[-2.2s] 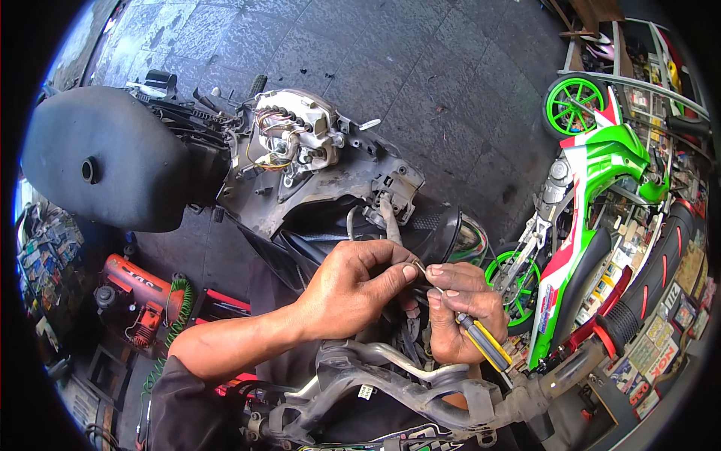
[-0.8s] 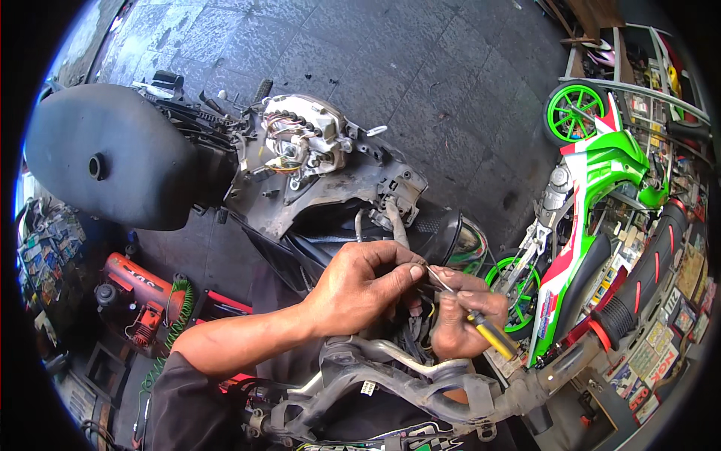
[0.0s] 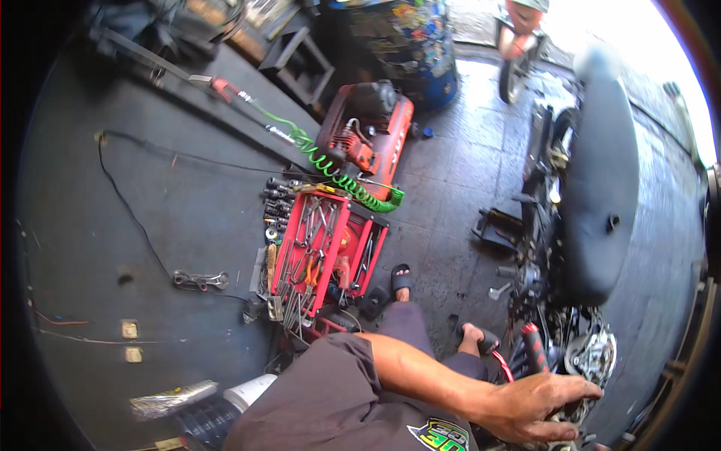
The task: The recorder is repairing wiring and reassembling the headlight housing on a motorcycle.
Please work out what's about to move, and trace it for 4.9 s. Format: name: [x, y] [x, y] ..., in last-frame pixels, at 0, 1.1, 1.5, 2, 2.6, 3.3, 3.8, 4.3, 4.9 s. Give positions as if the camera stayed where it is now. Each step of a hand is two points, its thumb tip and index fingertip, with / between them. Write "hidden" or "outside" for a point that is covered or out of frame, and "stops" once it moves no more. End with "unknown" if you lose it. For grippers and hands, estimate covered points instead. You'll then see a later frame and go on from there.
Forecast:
motorcycle handlebar with black and red grips: outside outside outside outside outside outside outside [546, 428] [564, 450]
left hand: [567, 427]/[590, 395] [346, 201]/[343, 199] [327, 233]/[332, 241] [276, 281]/[277, 281] [281, 280]/[280, 281] [352, 271]/[354, 272] outside [581, 426]/[582, 418] [572, 437]/[567, 438]
right hand: [570, 445]/[588, 433] [438, 333]/[453, 321] [456, 318]/[469, 314] [485, 304]/[494, 300] [513, 336]/[522, 329] [387, 304]/[405, 286] outside outside [564, 445]/[568, 444]

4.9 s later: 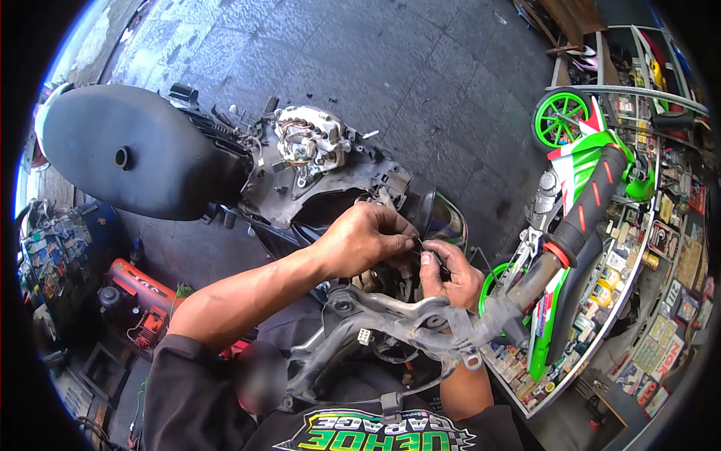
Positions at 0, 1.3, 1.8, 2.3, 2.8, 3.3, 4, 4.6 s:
blue wire with metal terminal: [416, 239] [420, 242] [421, 244] [419, 244] [413, 245] [410, 232] [398, 239] [397, 251]
left hand: [410, 244]/[413, 243] [414, 243]/[417, 247] [414, 241]/[417, 250] [412, 242]/[415, 248] [408, 245]/[410, 251] [405, 236]/[407, 232] [385, 243]/[392, 229] [383, 268]/[403, 244]
right hand: [424, 254]/[429, 241] [424, 253]/[429, 243] [422, 251]/[427, 246] [421, 248]/[429, 242] [417, 247]/[422, 245] [444, 257]/[442, 253] [442, 299]/[444, 289] [416, 296]/[419, 293]

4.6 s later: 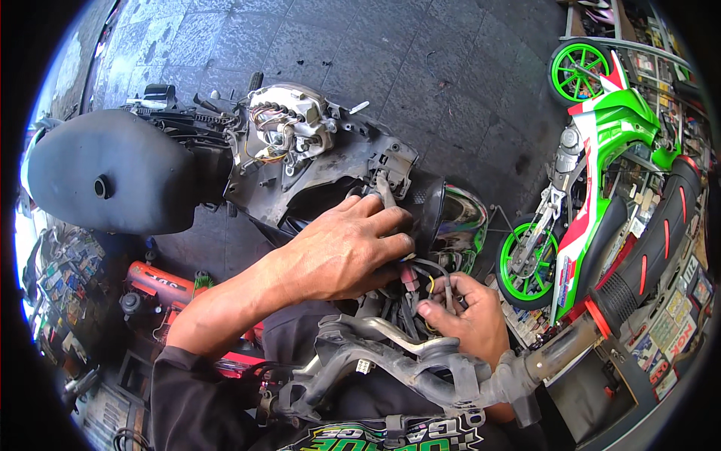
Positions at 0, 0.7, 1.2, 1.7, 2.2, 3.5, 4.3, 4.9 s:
blue wire with metal terminal: [403, 255] [403, 269] [416, 269] [413, 276] [406, 277] [410, 242] [397, 209] [371, 199]
pink wiring connector plug: [406, 273] [405, 280] hidden hidden hidden [396, 270] [396, 251] [379, 228]
pink wiring connector socket: [410, 285] [410, 285] hidden hidden hidden [432, 290] hidden hidden
left hand: [388, 272]/[410, 244] [378, 280]/[397, 259] [392, 284]/[397, 270] [390, 298]/[388, 285] [391, 295]/[387, 282] [396, 257]/[409, 239] [391, 228]/[396, 215] [373, 205]/[375, 210]
right hand: [427, 303]/[432, 293] [435, 249]/[437, 249] [408, 297]/[409, 281] [402, 306]/[405, 285] [405, 307]/[402, 285] [420, 302]/[424, 273] [402, 277]/[401, 252] [373, 244]/[396, 227]

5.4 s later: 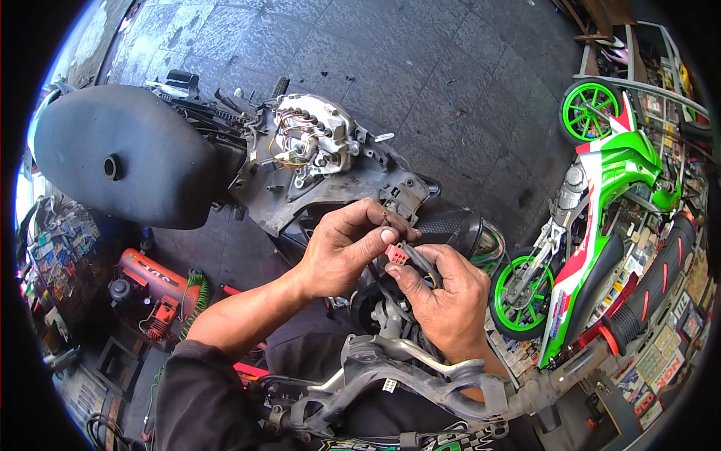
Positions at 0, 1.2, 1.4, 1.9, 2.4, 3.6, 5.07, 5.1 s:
blue wire with metal terminal: [386, 223] [382, 225] [387, 224] [413, 245] [429, 244] [434, 248] [441, 261] [443, 260]
pink wiring connector plug: [397, 255] [396, 255] [403, 256] [421, 262] [441, 263] [440, 263] [459, 273] [462, 273]
left hand: [390, 232]/[397, 232] [385, 231]/[389, 230] [391, 236]/[387, 235] [403, 247]/[405, 236] [402, 260]/[414, 238] [405, 268]/[411, 253] [422, 267]/[426, 252] [425, 268]/[428, 252]
right hand: [390, 269]/[415, 253] [395, 268]/[419, 251] [400, 270]/[422, 252] [419, 275]/[432, 253] [437, 272]/[451, 256] [435, 268]/[446, 255] [446, 279]/[461, 266] [448, 279]/[463, 267]

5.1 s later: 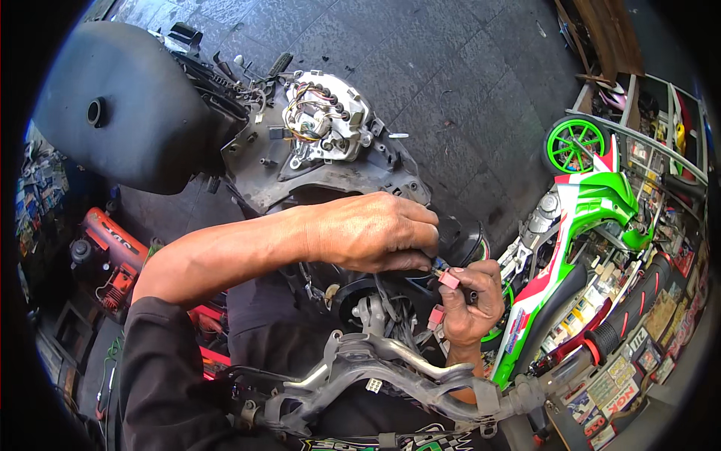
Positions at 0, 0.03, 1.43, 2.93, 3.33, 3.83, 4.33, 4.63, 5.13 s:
blue wire with metal terminal: [438, 266] [440, 265] [449, 281] hidden [408, 289] [413, 298] hidden hidden hidden
pink wiring connector plug: [449, 280] [453, 280] [461, 287] [404, 291] [415, 302] [420, 310] [416, 313] [416, 311] hidden
pink wiring connector socket: [436, 317] [436, 317] [436, 317] [433, 322] [430, 323] [425, 322] [421, 321] [422, 320] hidden
left hand: [418, 270]/[424, 255] [421, 271]/[426, 256] [438, 284]/[444, 272] [398, 289]/[418, 270] [403, 310]/[409, 284] [407, 315]/[415, 289] [400, 317]/[412, 295] [398, 313]/[413, 292] [371, 265]/[384, 246]
right hand: [437, 284]/[453, 273] [439, 284]/[454, 274] [453, 290]/[455, 282] [425, 340]/[429, 327] [410, 339]/[423, 313] [410, 331]/[419, 312] [406, 334]/[414, 311] [405, 331]/[414, 308] [406, 318]/[415, 297]

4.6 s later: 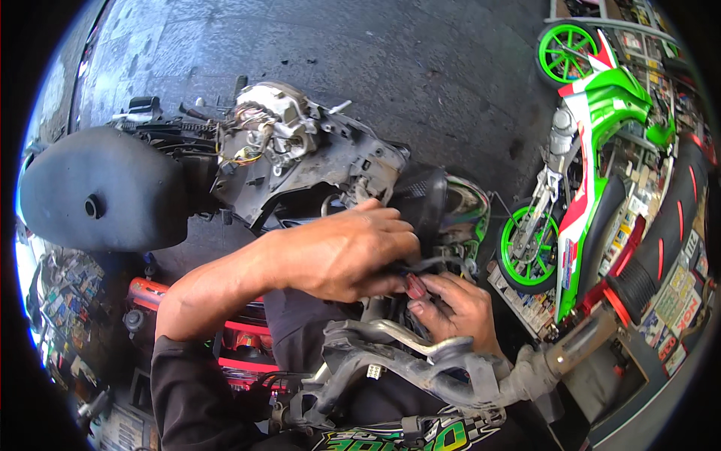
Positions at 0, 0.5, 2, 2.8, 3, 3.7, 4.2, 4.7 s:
motorcycle handlebar with black and red grips: [400, 362] [400, 362] [400, 362] [400, 362] [400, 362] [400, 362] [400, 362] [345, 392]
headlight cowl with white instrument cluster: [293, 150] [293, 150] [293, 150] [293, 150] [293, 150] [293, 150] [293, 150] [266, 142]
left hand: [394, 290]/[403, 263] [355, 247]/[365, 222] outside [280, 383]/[285, 386] [276, 389]/[279, 389] [201, 329]/[208, 325] [172, 262]/[179, 253] [219, 102]/[226, 95]
right hand: [410, 306]/[416, 278] [405, 291]/[408, 267] outside [246, 435]/[244, 431] [262, 427]/[258, 420] [340, 407]/[338, 395] [396, 375]/[402, 365] [310, 391]/[311, 383]

